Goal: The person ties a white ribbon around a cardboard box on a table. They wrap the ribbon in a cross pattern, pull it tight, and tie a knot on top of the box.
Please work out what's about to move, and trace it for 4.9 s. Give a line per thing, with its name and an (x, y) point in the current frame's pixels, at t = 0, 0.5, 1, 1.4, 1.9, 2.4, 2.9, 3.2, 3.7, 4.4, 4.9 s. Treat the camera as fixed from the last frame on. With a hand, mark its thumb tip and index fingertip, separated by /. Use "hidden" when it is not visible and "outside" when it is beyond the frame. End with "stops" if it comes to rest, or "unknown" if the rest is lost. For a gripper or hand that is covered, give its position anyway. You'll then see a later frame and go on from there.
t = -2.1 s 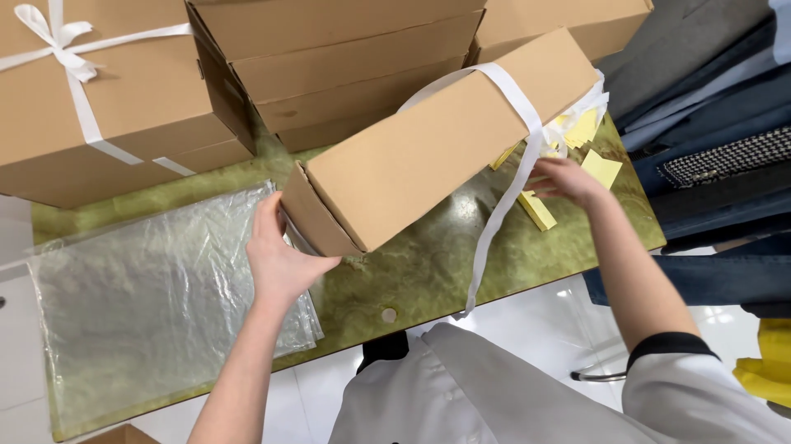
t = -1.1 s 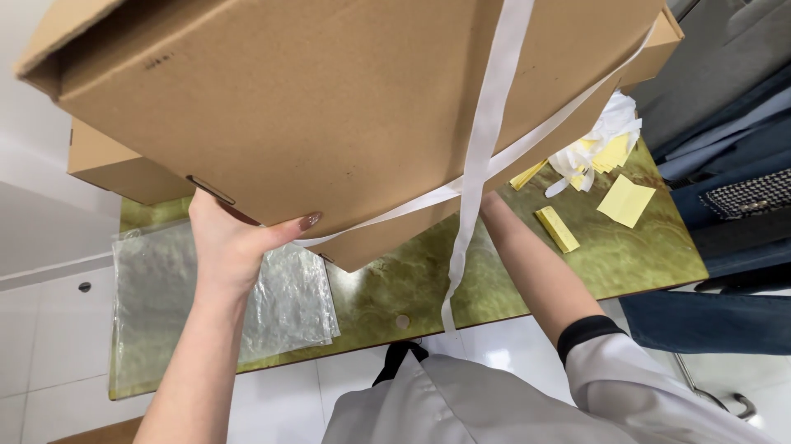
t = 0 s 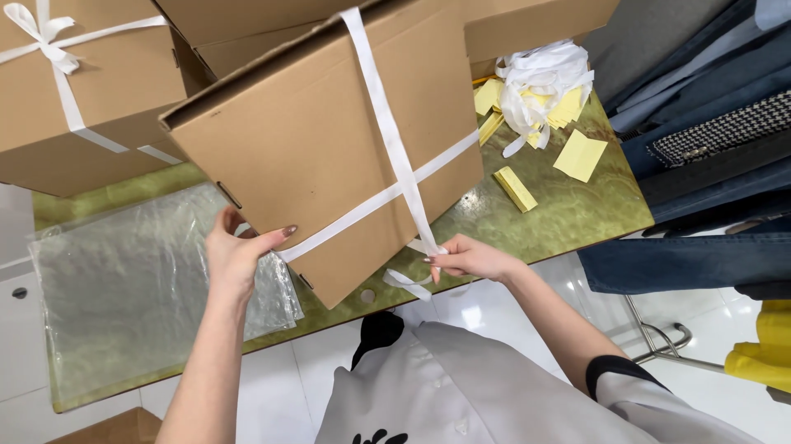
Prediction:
flat cardboard box: (340, 148) (365, 178) (376, 189) stops
white ribbon: (408, 187) (415, 203) (406, 198) (400, 199) (393, 202) (384, 206) (365, 215) (371, 213) stops
left hand: (293, 232)/(252, 205) (309, 231)/(292, 226) (309, 206)/(298, 223) (361, 215)/(362, 240) (431, 238)/(438, 247) (408, 229)/(414, 246) (405, 223)/(417, 236) (414, 221)/(427, 229) (418, 221)/(432, 230) (413, 220)/(426, 228) (412, 221)/(425, 229)
right hand: (429, 262)/(439, 282) (440, 261)/(448, 283) (421, 233)/(426, 256) (409, 233)/(415, 254) (426, 277)/(432, 280) (491, 166)/(482, 155) (497, 163)/(487, 157) (501, 162)/(489, 153) (497, 168)/(489, 162) (505, 165)/(497, 158) (493, 158)/(490, 157)

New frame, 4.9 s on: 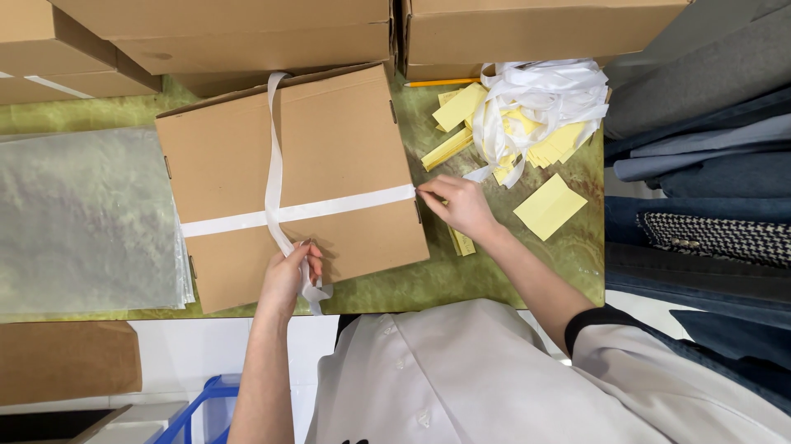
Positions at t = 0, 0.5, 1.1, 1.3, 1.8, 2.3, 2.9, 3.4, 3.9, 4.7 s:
white ribbon: (272, 216) (272, 213) (270, 207) (270, 205) (264, 204) (263, 201) stops
left hand: (306, 243)/(318, 256) (306, 243)/(318, 254) (303, 243)/(313, 256) (302, 242)/(312, 255) (297, 246)/(309, 258) (295, 246)/(307, 258) (296, 247)/(308, 258) (296, 247)/(308, 258) (301, 247)/(311, 262) (290, 257)/(300, 272)
right hand: (422, 194)/(419, 192) (424, 196)/(416, 184) (419, 180)/(414, 178) (417, 177)/(413, 175) (413, 167)/(409, 169) (411, 164)/(405, 159) (420, 192)/(417, 180) (419, 178)/(417, 178) (415, 167)/(411, 170) (409, 145)/(406, 147)

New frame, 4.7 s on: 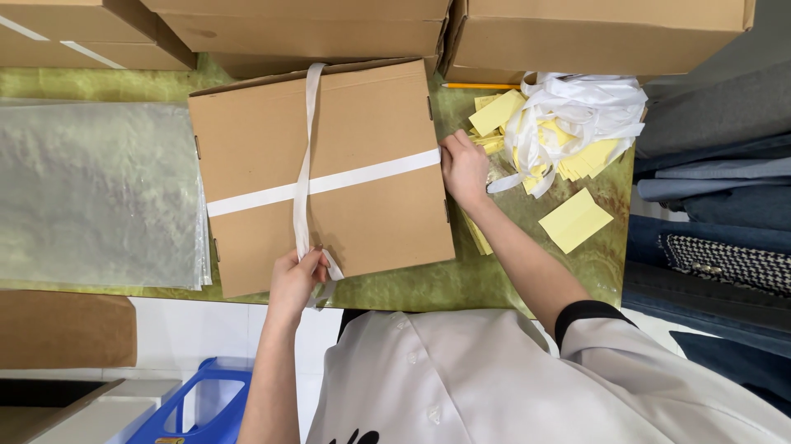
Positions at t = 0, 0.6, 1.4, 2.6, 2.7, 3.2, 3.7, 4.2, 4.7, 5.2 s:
flat cardboard box: (321, 176) (328, 177) (328, 177) (328, 177) (328, 177) (336, 173) (336, 163) stops
white ribbon: (302, 190) (311, 191) (267, 215) (307, 196) (306, 194) (287, 194) (289, 182) (289, 172) stops
left hand: (320, 251)/(329, 267) (322, 269)/(330, 285) (272, 281)/(277, 302) (188, 275)/(194, 275) (167, 252)/(164, 244) (184, 217)/(197, 211) (212, 195)/(208, 183) (222, 180)/(209, 170) (218, 175)/(213, 160) (224, 166)/(210, 166)
right hand: (443, 148)/(441, 150) (462, 178)/(459, 172) (298, 270)/(308, 294) (315, 222)/(306, 231) (316, 224)/(307, 231) (295, 228)/(285, 244) (297, 222)/(286, 238) (296, 216)/(285, 232) (295, 213)/(282, 229) (291, 215)/(278, 233)

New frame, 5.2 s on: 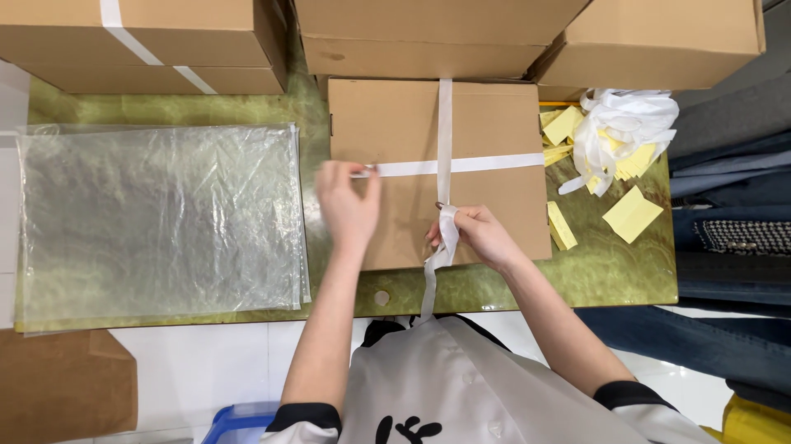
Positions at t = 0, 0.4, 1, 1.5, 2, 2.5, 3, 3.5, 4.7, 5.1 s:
white ribbon: (444, 170) (442, 175) (437, 191) (432, 199) (433, 196) (437, 190) (439, 194) (441, 192) (442, 198) (437, 197)
left hand: (375, 174)/(364, 174) (448, 194)/(446, 194) (441, 207)/(436, 217) (429, 216)/(437, 236) (423, 221)/(433, 235) (423, 223)/(428, 231) (443, 281)/(419, 256) (429, 261)/(412, 265) (425, 273)/(407, 270) (439, 252)/(441, 253)
right hand: (443, 215)/(428, 233) (448, 226)/(432, 243) (509, 180)/(495, 205) (542, 129)/(526, 180) (532, 132)/(521, 188) (542, 143)/(527, 205) (540, 156)/(533, 218) (544, 175)/(539, 240) (565, 251)/(557, 328) (560, 163)/(532, 202)

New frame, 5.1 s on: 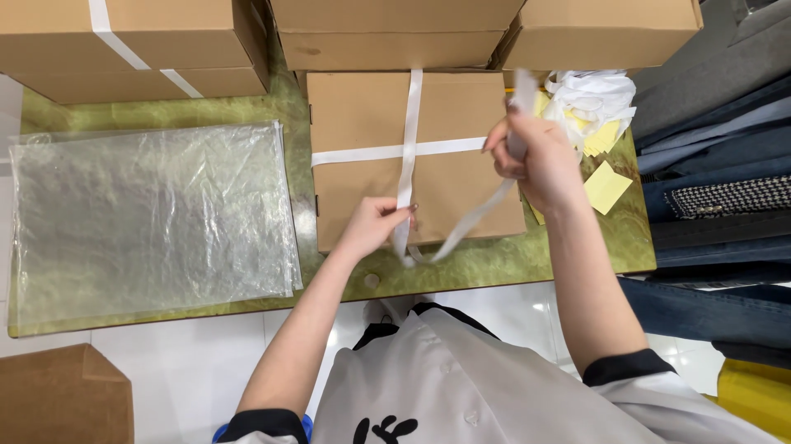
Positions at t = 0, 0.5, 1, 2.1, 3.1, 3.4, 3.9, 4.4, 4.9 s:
white ribbon: (409, 158) (402, 154) (432, 134) (424, 140) (408, 139) (408, 145) (408, 148) (405, 144) (413, 150)
left hand: (418, 217)/(420, 219) (408, 117)/(415, 126) (404, 58)/(402, 63) (383, 151)/(379, 149) (373, 145)/(369, 146) (398, 163)/(394, 154) (409, 164)/(409, 162) (407, 222)/(411, 219) (414, 291)/(417, 291)
right hand: (510, 107)/(490, 146) (403, 200)/(400, 184) (425, 112)/(436, 120) (402, 108)/(397, 97) (393, 141)/(387, 136) (396, 143)/(393, 136) (394, 134)/(393, 132) (414, 116)/(407, 127) (454, 125)/(445, 144)

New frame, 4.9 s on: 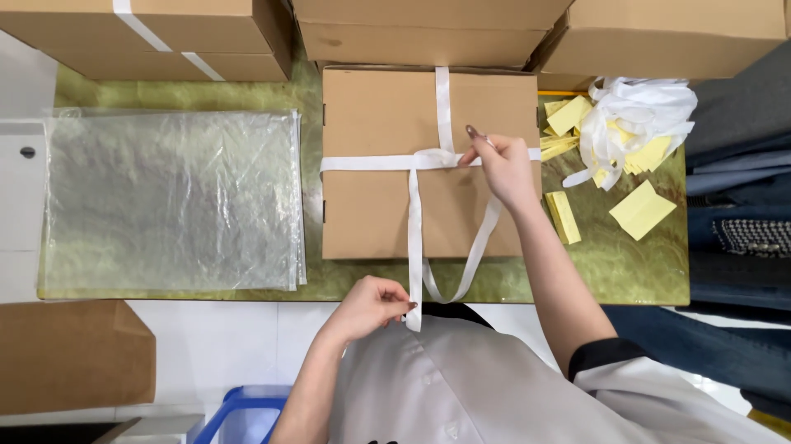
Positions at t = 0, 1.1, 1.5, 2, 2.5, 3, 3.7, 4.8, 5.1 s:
white ribbon: (423, 162) (417, 202) (430, 199) (451, 194) (434, 169) (435, 157) (440, 153) (447, 136) (448, 140)
left hand: (409, 310)/(412, 310) (391, 390)/(397, 388) (402, 335)/(384, 322) (509, 270)/(502, 258) (480, 237)/(481, 238) (430, 166)/(426, 153) (440, 153)/(436, 152) (447, 122)/(442, 128) (463, 69)/(458, 74)
right hand: (470, 138)/(458, 158) (422, 277)/(424, 287) (498, 241)/(470, 249) (523, 199)/(479, 206) (470, 221)/(464, 223) (469, 204)/(466, 209) (462, 199)/(457, 207) (451, 143)/(444, 145) (473, 127)/(479, 116)

